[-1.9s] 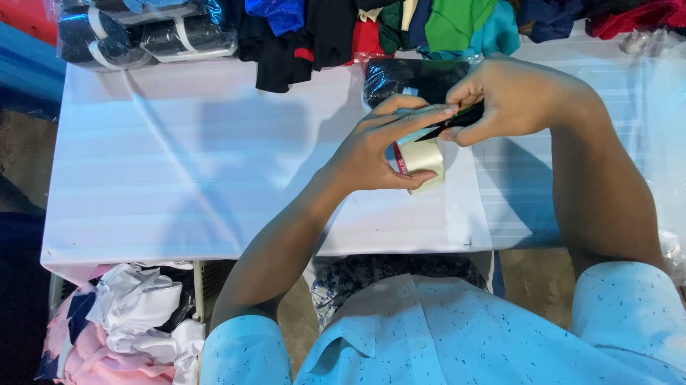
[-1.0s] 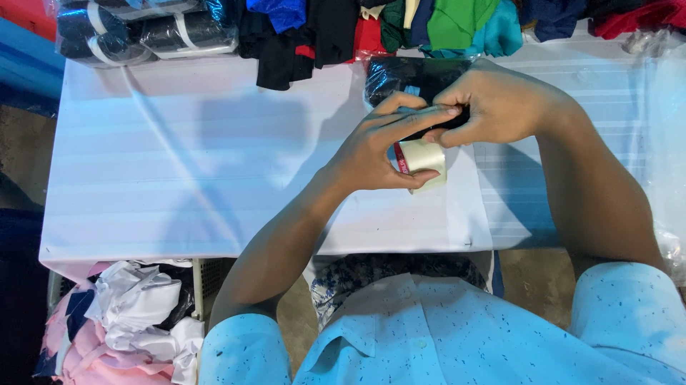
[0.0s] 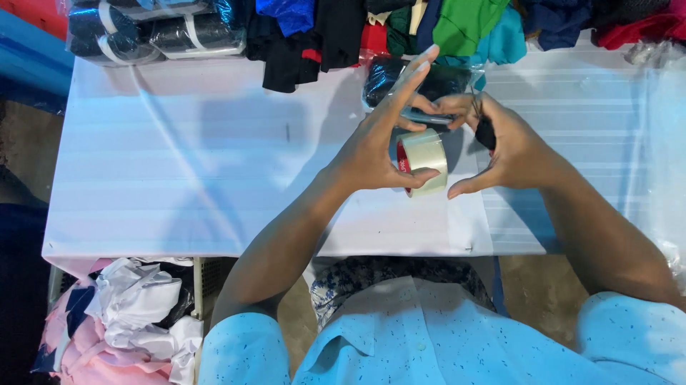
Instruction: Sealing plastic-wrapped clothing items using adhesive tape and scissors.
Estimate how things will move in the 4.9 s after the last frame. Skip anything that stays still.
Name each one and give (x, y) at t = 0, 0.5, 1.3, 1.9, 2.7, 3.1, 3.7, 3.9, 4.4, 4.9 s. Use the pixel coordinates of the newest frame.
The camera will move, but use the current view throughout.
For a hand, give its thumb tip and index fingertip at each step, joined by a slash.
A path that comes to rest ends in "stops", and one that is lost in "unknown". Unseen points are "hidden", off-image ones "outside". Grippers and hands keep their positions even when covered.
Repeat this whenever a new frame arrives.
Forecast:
clear tape roll with red core: (422, 161) (497, 152) (531, 132) (578, 111) stops
black thread snips: (483, 127) (547, 114) (540, 100) (539, 104) (584, 125) stops
plastic-wrapped black clothing bundle: (419, 87) (419, 87) (429, 89) (440, 89) (435, 107) (430, 130) (421, 129) (417, 135) (415, 134) (422, 129)
left hand: (444, 173)/(426, 71) (365, 85)/(349, 41) (380, 101)/(343, 25) (375, 101)/(343, 20) (440, 161)/(378, 103) (447, 170)/(390, 107) (445, 165)/(385, 115) (440, 161)/(383, 111) (444, 160)/(379, 97) (447, 163)/(405, 80)
right hand: (455, 198)/(442, 104) (501, 170)/(523, 128) (510, 118)/(551, 98) (539, 86)/(565, 79) (431, 160)/(471, 72) (418, 170)/(444, 87) (439, 108)/(432, 67) (411, 109)/(411, 85) (410, 120)/(413, 114) (443, 132)/(449, 117)

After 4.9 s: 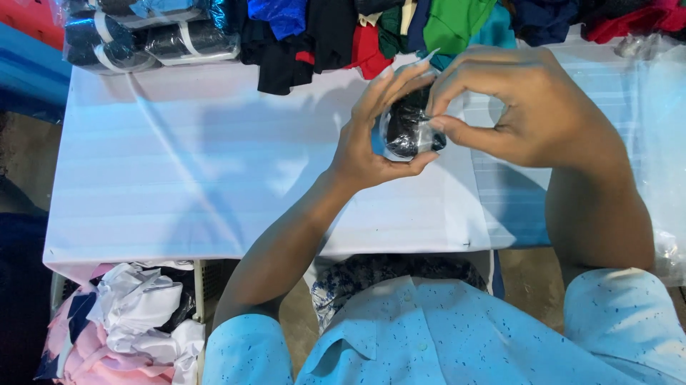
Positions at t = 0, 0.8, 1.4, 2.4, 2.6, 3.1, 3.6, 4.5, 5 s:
left hand: (438, 158)/(392, 76) (435, 158)/(393, 65) (424, 152)/(395, 68) (417, 140)/(393, 69) (418, 139)/(394, 70) (424, 145)/(390, 69) (424, 142)/(384, 65) (423, 142)/(380, 62) (402, 130)/(384, 62)
right hand: (432, 127)/(438, 111) (424, 127)/(426, 114) (419, 130)/(423, 117) (411, 114)/(416, 108) (410, 111)/(414, 109) (403, 108)/(408, 105) (402, 100)/(406, 100) (404, 99)/(393, 45) (409, 108)/(388, 57)

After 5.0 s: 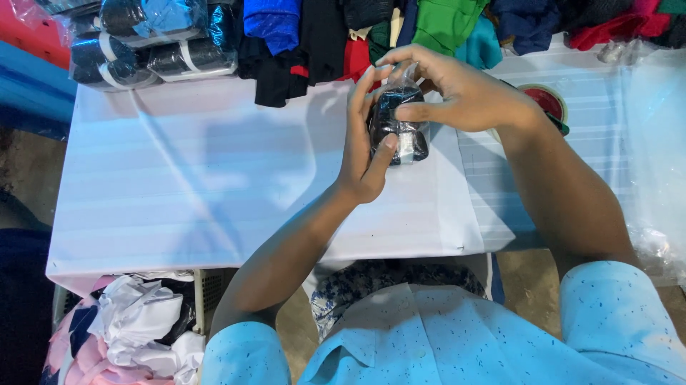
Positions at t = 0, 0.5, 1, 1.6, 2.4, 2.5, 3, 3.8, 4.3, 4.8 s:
clear tape roll with red core: (542, 105) (542, 105) (519, 118) (483, 110) (416, 127) (417, 128) (414, 126) (408, 132) (411, 134) (407, 140)
black thread snips: (555, 121) (532, 107) (523, 102) (524, 86) (443, 66) (446, 65) (437, 73) (432, 108) (449, 67) (444, 64)
plastic-wrapped black clothing bundle: (399, 121) (397, 119) (399, 118) (322, 114) stops
left hand: (391, 134)/(372, 71) (399, 140)/(376, 71) (413, 140)/(396, 57) (442, 133)/(432, 60) (423, 146)/(397, 87) (422, 145)/(398, 87) (423, 143)/(392, 78) (414, 148)/(404, 80) (421, 154)/(400, 86) (418, 147)/(403, 77)
right hand: (397, 113)/(377, 66) (430, 68)/(410, 38) (495, 144)/(563, 94) (466, 159)/(487, 85) (418, 125)/(454, 94) (418, 121)/(455, 97) (411, 115)/(452, 96) (416, 132)/(446, 122) (420, 127)/(425, 109) (410, 110)/(451, 90)

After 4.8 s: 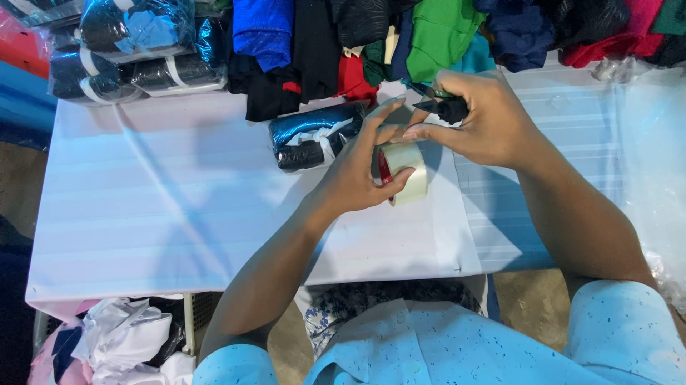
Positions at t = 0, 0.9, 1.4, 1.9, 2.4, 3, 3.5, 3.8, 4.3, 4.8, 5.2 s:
black thread snips: (444, 106) (435, 91) (428, 97) (436, 90) (515, 95) (476, 128) (464, 134) (456, 136) (444, 140) stops
left hand: (414, 173)/(398, 103) (410, 176)/(398, 102) (417, 182)/(403, 99) (415, 180)/(397, 105) (418, 179)/(399, 108) (418, 177)/(393, 103) (421, 182)/(400, 108) (422, 182)/(404, 109) (422, 183)/(403, 111) stops
right hand: (406, 136)/(447, 116) (398, 137)/(438, 109) (395, 141)/(407, 114) (424, 97)/(452, 123) (496, 123)/(487, 119) (467, 152)/(485, 156) (454, 158)/(470, 159) (443, 155)/(466, 160) (431, 157)/(460, 156) (431, 163)/(442, 166) (432, 161)/(458, 165)

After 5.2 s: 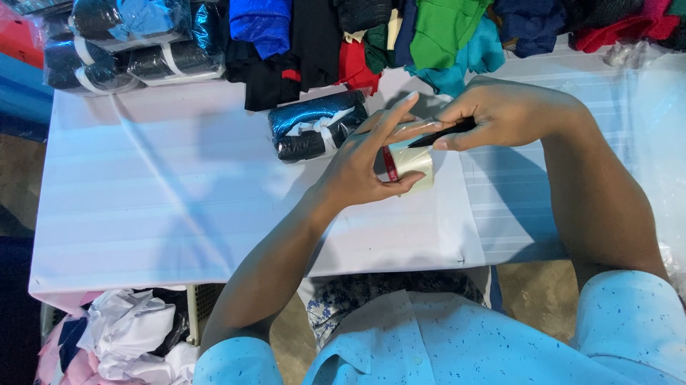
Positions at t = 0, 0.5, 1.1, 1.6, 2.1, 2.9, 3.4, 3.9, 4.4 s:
clear tape roll with red core: (408, 166) (407, 165) (378, 170) (405, 161) (438, 141) (520, 125) (511, 123) stops
black thread snips: (444, 132) (447, 133) (437, 101) (447, 92) (469, 74) (558, 68) (537, 81) (523, 97) (528, 109)
plastic-wrapped black clothing bundle: (316, 126) (316, 126) (316, 126) (316, 126) (316, 126) (359, 118) (368, 120) (371, 120) (355, 107)
left hand: (424, 175)/(411, 101) (426, 177)/(410, 97) (421, 160)/(390, 92) (403, 131)/(379, 73) (397, 127)/(371, 81) (397, 144)/(362, 58) (403, 154)/(321, 77) (410, 160)/(315, 94) (428, 123)/(428, 154)
right hand: (435, 151)/(463, 154) (439, 156)/(474, 144) (427, 145)/(409, 119) (422, 126)/(427, 115) (436, 110)/(466, 94) (533, 99)/(545, 88) (521, 105)/(537, 81) (509, 108)/(528, 86) (435, 157)/(420, 81)

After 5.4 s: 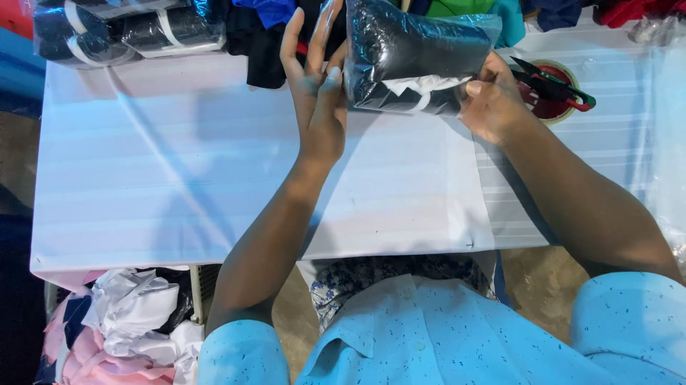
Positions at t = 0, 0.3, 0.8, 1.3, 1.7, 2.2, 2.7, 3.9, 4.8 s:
plastic-wrapped black clothing bundle: (418, 61) (419, 68) (421, 90) (415, 93) (421, 58) (386, 93) (440, 65) (421, 111) (397, 96)
left hand: (332, 76)/(296, 17) (361, 95)/(314, 34) (408, 116)/(360, 46) (417, 114)/(373, 32) (357, 69)/(318, 22) (349, 73)/(290, 28) (340, 104)/(326, 30) (436, 138)/(366, 54) (416, 104)/(371, 44)
right hand: (464, 86)/(465, 67) (458, 85)/(449, 70) (457, 99)/(450, 93) (445, 86)/(419, 52) (455, 94)/(467, 55) (413, 123)/(422, 86) (496, 52)/(487, 35) (449, 115)/(446, 78) (431, 107)/(423, 107)

